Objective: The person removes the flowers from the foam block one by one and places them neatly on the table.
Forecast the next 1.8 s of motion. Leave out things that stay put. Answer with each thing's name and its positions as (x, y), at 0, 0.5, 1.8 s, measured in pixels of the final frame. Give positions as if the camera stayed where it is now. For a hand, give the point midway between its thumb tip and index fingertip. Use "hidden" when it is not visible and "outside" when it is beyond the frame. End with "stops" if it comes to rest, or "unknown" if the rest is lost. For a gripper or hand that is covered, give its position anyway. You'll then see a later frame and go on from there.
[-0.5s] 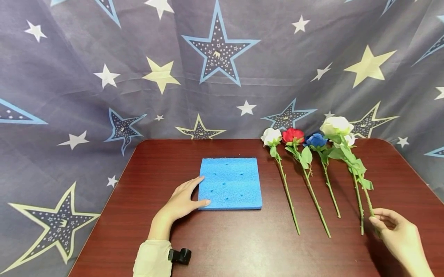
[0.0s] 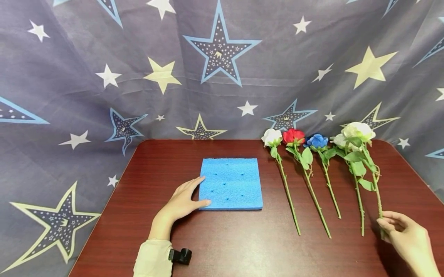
pale yellow rose: (370, 167) (382, 170) hidden

